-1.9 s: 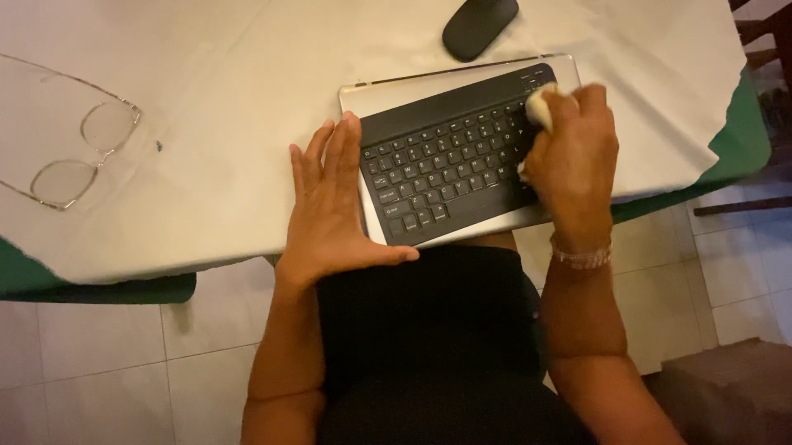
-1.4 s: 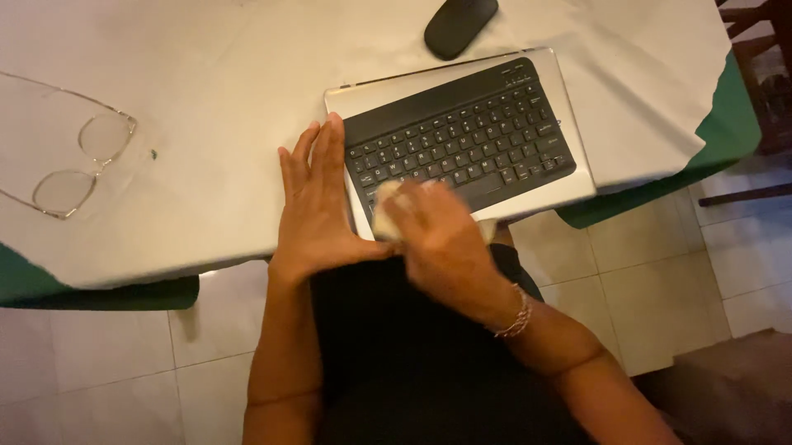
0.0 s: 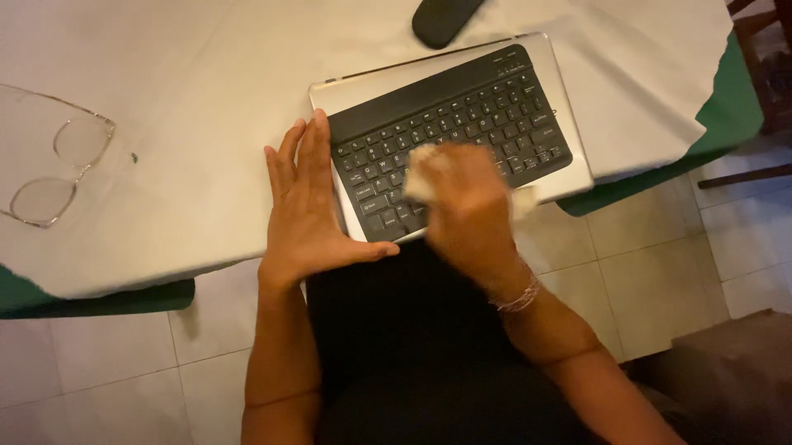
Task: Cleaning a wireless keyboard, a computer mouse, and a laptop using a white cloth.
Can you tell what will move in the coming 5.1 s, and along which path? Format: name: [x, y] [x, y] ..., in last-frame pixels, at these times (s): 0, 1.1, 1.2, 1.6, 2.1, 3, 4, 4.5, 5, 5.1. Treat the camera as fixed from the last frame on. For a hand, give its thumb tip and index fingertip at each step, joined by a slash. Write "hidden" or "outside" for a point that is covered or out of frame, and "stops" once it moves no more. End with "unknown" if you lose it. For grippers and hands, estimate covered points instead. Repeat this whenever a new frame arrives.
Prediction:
black wireless keyboard: [445, 143] [445, 143] [445, 143] [445, 143] [445, 143] [445, 143] [445, 143] [445, 143] [454, 157] [455, 160]
white cloth: [423, 176] [517, 125] [520, 124] [414, 185] [460, 153] [451, 125] [453, 145] [392, 179] [496, 120] [497, 122]
left hand: [399, 253]/[315, 118] [400, 257]/[318, 118] [401, 259]/[319, 117] [397, 258]/[315, 120] [397, 261]/[315, 120] [398, 260]/[317, 120] [400, 259]/[317, 123] [398, 263]/[314, 123] [414, 274]/[339, 125] [412, 265]/[327, 134]
right hand: [439, 191]/[421, 158] [523, 141]/[513, 116] [528, 138]/[517, 113] [433, 201]/[405, 169] [474, 173]/[459, 142] [460, 149]/[443, 114] [477, 159]/[454, 132] [417, 189]/[389, 163] [505, 142]/[495, 100] [503, 143]/[493, 102]

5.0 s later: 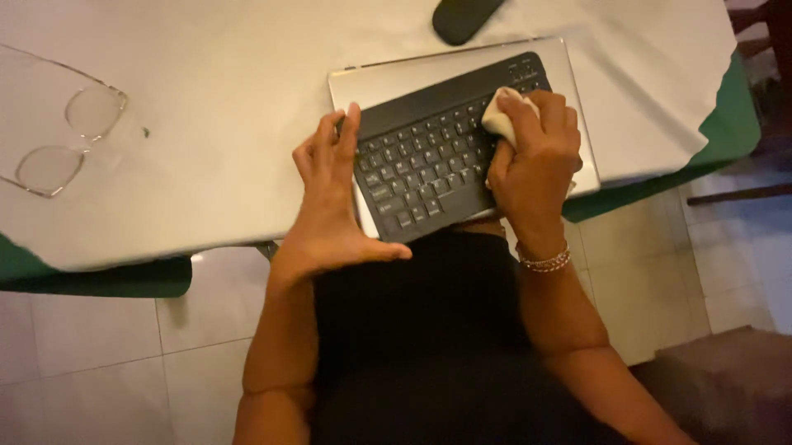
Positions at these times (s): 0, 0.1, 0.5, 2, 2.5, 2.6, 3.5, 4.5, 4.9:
black wireless keyboard: [460, 148] [461, 151] [440, 160] [234, 48] stops
black computer mouse: [468, 11] [468, 11] [468, 11] [468, 11] outside outside [406, 142] [388, 150] [400, 123]
white cloth: [504, 115] [504, 116] [516, 117] [511, 113] [509, 121] [516, 118] [418, 106] [403, 108] [417, 178]
left hand: [416, 259]/[354, 108] [416, 249]/[342, 116] [340, 174]/[349, 143] [479, 21]/outside outside outside [389, 109]/[425, 96] [358, 105]/[406, 101] [386, 109]/[407, 80]
right hand: [510, 136]/[504, 95] [509, 137]/[502, 96] [519, 137]/[515, 90] [520, 138]/[518, 90] [517, 140]/[515, 98] [524, 139]/[517, 94] [435, 130]/[417, 78] [418, 130]/[386, 78] [402, 186]/[409, 147]

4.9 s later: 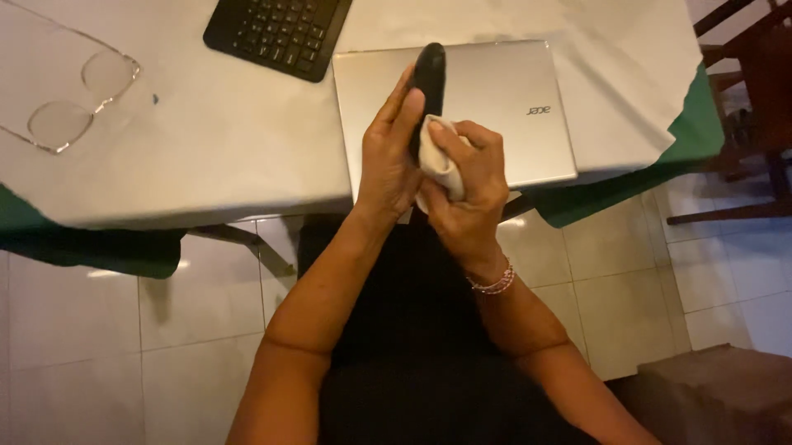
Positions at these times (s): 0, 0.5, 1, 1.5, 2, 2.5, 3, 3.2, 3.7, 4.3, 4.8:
black computer mouse: [427, 101] [409, 102] [416, 109] [413, 104] [406, 141] [419, 127] [405, 108] [406, 107] [407, 101] [399, 107] [396, 109]
white cloth: [438, 157] [423, 158] [436, 62] [436, 194] [420, 101] [434, 125] [404, 152] [408, 174] [408, 174] [422, 163] [418, 138]
left hand: [410, 94]/[429, 71] [373, 93]/[431, 90] [395, 91]/[415, 60] [409, 99]/[392, 49] [401, 102]/[397, 58] [399, 93]/[419, 64] [368, 105]/[415, 88] [380, 96]/[425, 111] [377, 93]/[424, 99] [373, 97]/[409, 89] [366, 90]/[411, 82]
right hand: [422, 167]/[433, 124] [422, 169]/[434, 124] [440, 67]/[426, 18] [423, 195]/[416, 167] [420, 99]/[399, 69] [422, 129]/[412, 100] [397, 160]/[391, 121] [394, 178]/[387, 153] [391, 187]/[394, 150] [415, 167]/[431, 127] [417, 145]/[422, 101]

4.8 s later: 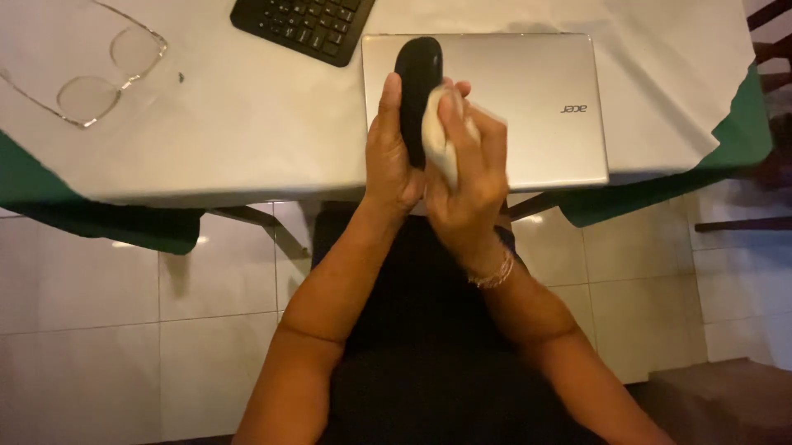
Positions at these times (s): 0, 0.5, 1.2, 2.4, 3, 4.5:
black computer mouse: [417, 100] [448, 103] [453, 119] [428, 131] [435, 125] [430, 137]
white cloth: [441, 132] [538, 133] [476, 133] [475, 115] [497, 149] [458, 103]
left hand: [387, 79]/[435, 72] [471, 128]/[464, 99] [483, 132]/[472, 80] [390, 63]/[448, 41] [394, 78]/[447, 55] [404, 90]/[453, 83]
right hand: [438, 139]/[448, 93] [535, 134]/[549, 82] [455, 145]/[476, 96] [465, 129]/[464, 82] [502, 149]/[500, 112] [461, 124]/[460, 80]

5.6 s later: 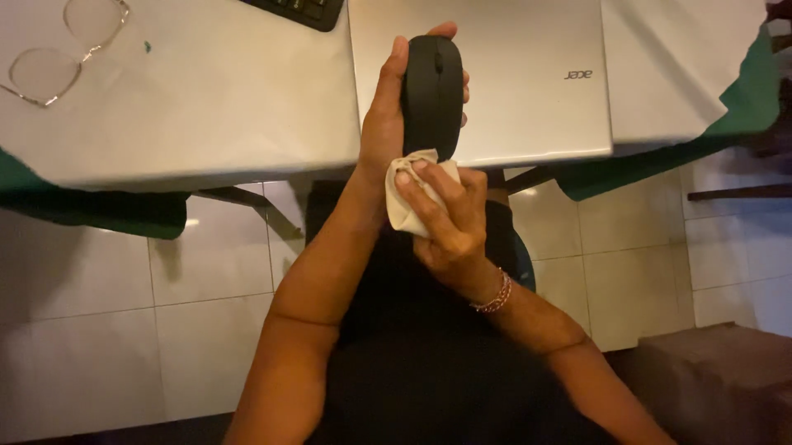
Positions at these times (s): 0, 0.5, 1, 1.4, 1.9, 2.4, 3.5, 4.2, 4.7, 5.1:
black computer mouse: [433, 99] [420, 128] [441, 101] [434, 95] [432, 91] [420, 108] [408, 110] [407, 105] [470, 86] [455, 85]
white cloth: [416, 192] [428, 80] [498, 113] [490, 122] [461, 142] [454, 65] [428, 74] [427, 62] [469, 142] [463, 122]
left hand: [393, 42]/[454, 27] [394, 45]/[449, 33] [395, 45]/[445, 15] [439, 71]/[445, 35] [390, 56]/[422, 6] [404, 66]/[444, 53] [387, 50]/[427, 14] [384, 47]/[423, 15] [430, 43]/[493, 16] [415, 44]/[473, 11]
right hand: [417, 206]/[401, 175] [442, 91]/[423, 39] [499, 125]/[498, 78] [491, 130]/[490, 91] [461, 150]/[469, 111] [461, 92]/[457, 19] [426, 90]/[407, 41] [436, 93]/[413, 30] [460, 162]/[452, 104] [459, 141]/[455, 80]

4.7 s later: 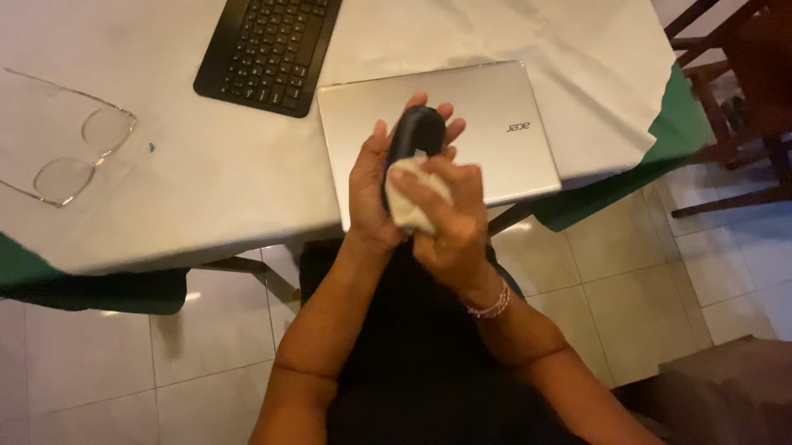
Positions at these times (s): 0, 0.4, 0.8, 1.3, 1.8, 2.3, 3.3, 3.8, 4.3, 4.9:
black computer mouse: [413, 151] [403, 151] [396, 154] [392, 160] [394, 162] [393, 155] [395, 142] [400, 168] [395, 153] [389, 157]
white cloth: [416, 195] [410, 180] [396, 195] [401, 149] [406, 122] [410, 184] [396, 146] [406, 112] [399, 195] [412, 157]
left hand: [374, 125]/[422, 98] [364, 126]/[407, 95] [356, 125]/[398, 96] [366, 128]/[393, 100] [373, 129]/[400, 104] [366, 128]/[385, 94] [349, 129]/[389, 95] [365, 126]/[407, 106] [359, 126]/[392, 95] [355, 127]/[388, 93]
right hand: [414, 212]/[394, 169] [412, 195]/[396, 150] [390, 220]/[382, 169] [382, 168]/[388, 126] [405, 130]/[399, 97] [401, 189]/[406, 151] [386, 164]/[384, 129] [389, 118]/[389, 92] [385, 213]/[401, 166] [398, 170]/[414, 120]

